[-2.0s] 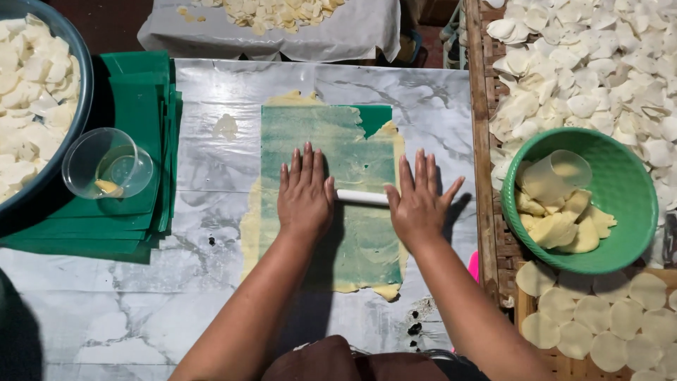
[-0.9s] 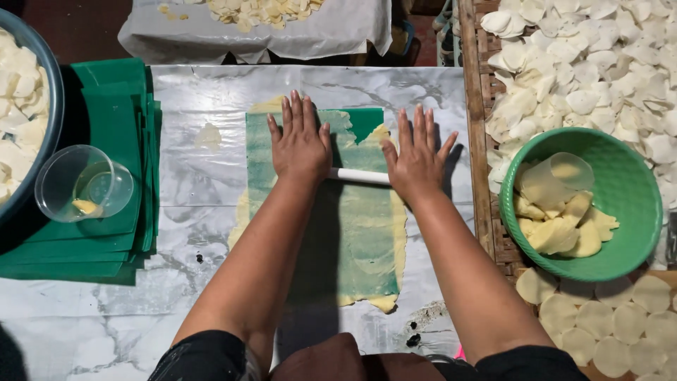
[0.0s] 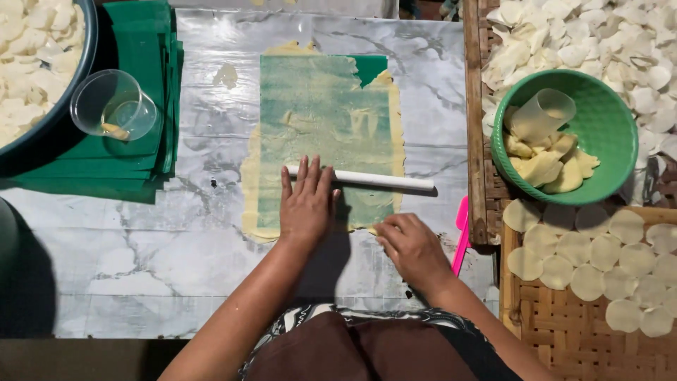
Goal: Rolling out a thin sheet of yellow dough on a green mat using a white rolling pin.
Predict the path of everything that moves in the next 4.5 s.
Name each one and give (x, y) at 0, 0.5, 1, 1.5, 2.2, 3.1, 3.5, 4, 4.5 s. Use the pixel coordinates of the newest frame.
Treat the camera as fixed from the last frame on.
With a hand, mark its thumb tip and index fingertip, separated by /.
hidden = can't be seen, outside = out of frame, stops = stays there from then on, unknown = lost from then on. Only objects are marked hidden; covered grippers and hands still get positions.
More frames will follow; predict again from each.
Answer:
white rolling pin: (360, 178) (361, 181) (360, 193) (359, 188) (367, 103) (366, 104) (367, 101) (369, 109) (371, 111)
small scrap of yellow dough: (376, 231) (374, 218) (365, 99) (369, 89) (369, 89) (369, 89) (369, 89) (369, 89) hidden
left hand: (340, 192)/(330, 166) (340, 190)/(343, 171) (339, 194)/(345, 184) (336, 197)/(342, 184) (346, 102)/(350, 95) (345, 102)/(335, 74) (346, 90)/(333, 67) (340, 115)/(338, 97) (348, 108)/(344, 79)
right hand: (378, 237)/(378, 231) (383, 222)/(371, 216) (370, 101)/(366, 104) (378, 194)/(372, 169) (393, 118)/(389, 100) (382, 113)/(402, 83) (389, 111)/(396, 83) (407, 117)/(401, 102) (393, 119)/(409, 91)

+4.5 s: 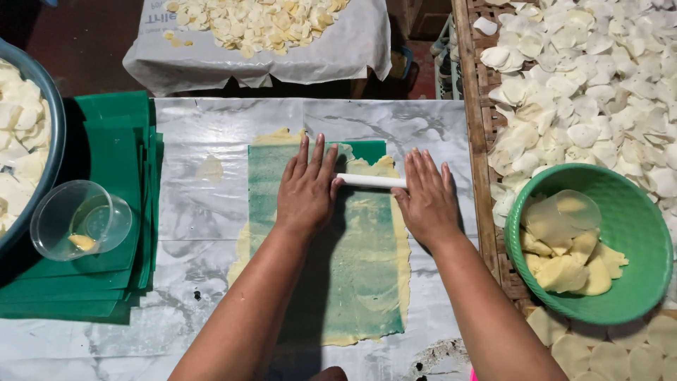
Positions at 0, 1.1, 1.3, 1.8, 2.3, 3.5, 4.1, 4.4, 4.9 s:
white rolling pin: (367, 181) (364, 180) (359, 183) (361, 177) (361, 177) (359, 168) (360, 152) (360, 164) (362, 171)
left hand: (342, 179)/(336, 148) (336, 170)/(322, 140) (333, 180)/(316, 149) (333, 160)/(317, 134) (331, 151)/(315, 127) (325, 130)/(308, 101) (329, 108)/(311, 82) (329, 131)/(313, 103) (331, 143)/(316, 116)
right hand: (392, 188)/(408, 157) (386, 181)/(404, 151) (397, 195)/(392, 170) (380, 169)/(398, 141) (387, 161)/(405, 136) (381, 143)/(403, 115) (383, 120)/(402, 92) (387, 150)/(407, 120) (399, 155)/(401, 150)

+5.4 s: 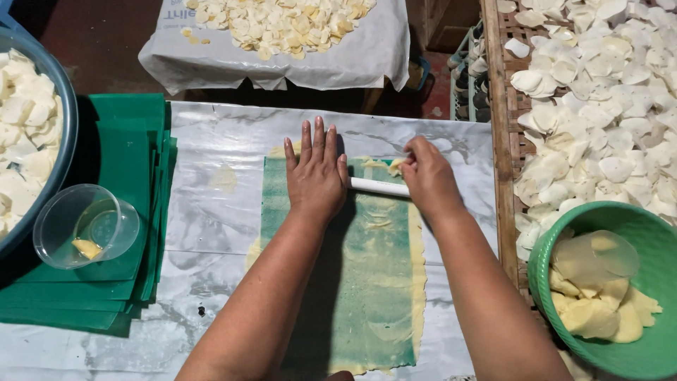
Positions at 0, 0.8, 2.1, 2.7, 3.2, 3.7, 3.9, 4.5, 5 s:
white rolling pin: (372, 186) (380, 178) (381, 184) (374, 171) (381, 186) (375, 165) (375, 168) (376, 169) (377, 180)
left hand: (346, 156)/(332, 127) (352, 148)/(335, 120) (352, 149)/(333, 120) (352, 141)/(338, 109) (360, 168)/(345, 136) (349, 138)/(337, 110) (350, 140)/(336, 110) (351, 141)/(337, 111) (349, 151)/(332, 123)
right hand: (402, 168)/(407, 151) (410, 190)/(410, 176) (412, 199)/(412, 183) (394, 160)/(388, 146) (406, 203)/(415, 185) (406, 177)/(402, 159) (406, 181)/(405, 159) (399, 173)/(422, 145) (403, 185)/(420, 157)

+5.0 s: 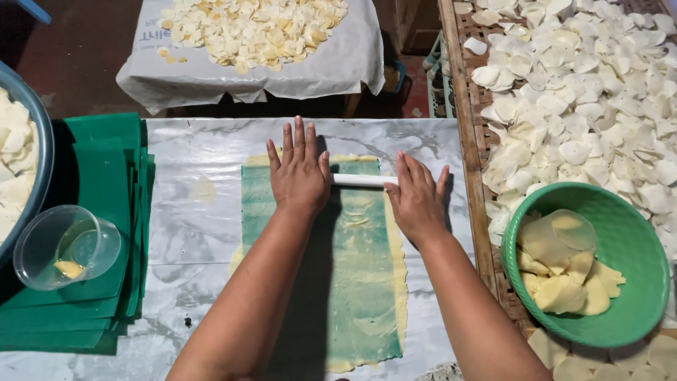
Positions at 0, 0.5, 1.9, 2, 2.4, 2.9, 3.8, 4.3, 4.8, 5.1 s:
white rolling pin: (359, 180) (359, 175) (361, 186) (360, 190) (358, 169) (357, 191) (356, 210) (356, 216) (360, 231) (359, 225)
left hand: (328, 153)/(311, 127) (329, 150)/(312, 123) (335, 144)/(316, 117) (331, 153)/(317, 122) (330, 138)/(314, 109) (328, 186)/(313, 154) (331, 221)/(320, 192) (326, 209)/(314, 179) (334, 208)/(316, 176) (332, 198)/(318, 169)
right hand: (385, 183)/(399, 155) (384, 172)/(401, 146) (383, 159)/(401, 134) (383, 171)/(403, 142) (374, 149)/(398, 124) (374, 206)/(397, 172) (379, 236)/(393, 204) (380, 220)/(397, 188) (380, 216)/(403, 188) (379, 208)/(398, 181)

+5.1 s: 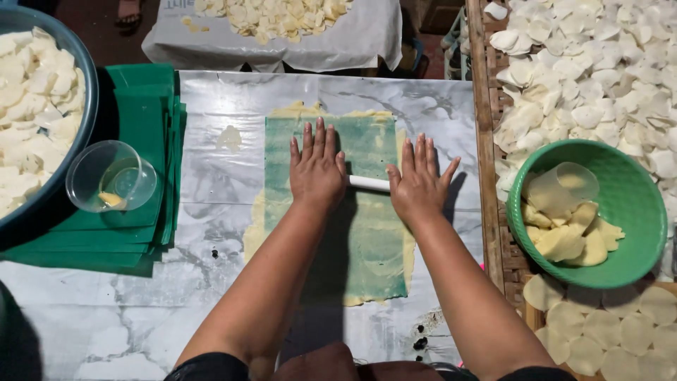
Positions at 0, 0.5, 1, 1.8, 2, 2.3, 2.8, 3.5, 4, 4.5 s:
white rolling pin: (368, 183) (368, 185) (365, 209) (362, 251) (365, 277) (364, 287) (361, 287) (365, 258) (329, 238) (319, 184)
left hand: (343, 154)/(331, 127) (342, 153)/(327, 124) (327, 161)/(313, 128) (334, 217)/(319, 182) (331, 259)/(323, 224) (331, 283)/(320, 248) (314, 290)/(324, 275) (339, 259)/(336, 228) (282, 241)/(293, 228) (289, 145)/(272, 119)
right hand: (388, 167)/(407, 143) (385, 161)/(409, 131) (398, 173)/(418, 145) (388, 231)/(402, 199) (391, 282)/(406, 247) (391, 300)/(408, 264) (411, 298)/(398, 280) (393, 255)/(418, 226) (361, 257)/(358, 231) (331, 150)/(352, 119)

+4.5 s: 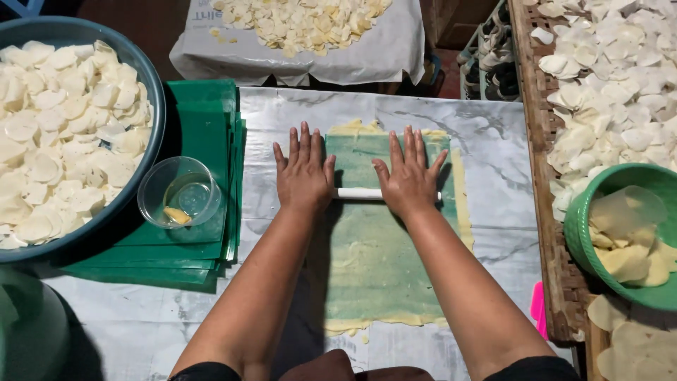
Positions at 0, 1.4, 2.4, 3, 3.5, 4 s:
white rolling pin: (361, 194) (355, 151) (392, 239) (402, 260) (404, 264) (397, 298)
left hand: (336, 157)/(316, 133) (317, 115)/(300, 88) (370, 201)/(358, 166) (375, 261)/(369, 225) (378, 264)/(367, 229) (351, 307)/(364, 285)
right hand: (373, 162)/(392, 134) (361, 129)/(383, 103) (425, 211)/(438, 183) (422, 268)/(445, 237) (418, 274)/(444, 243) (464, 309)/(465, 290)

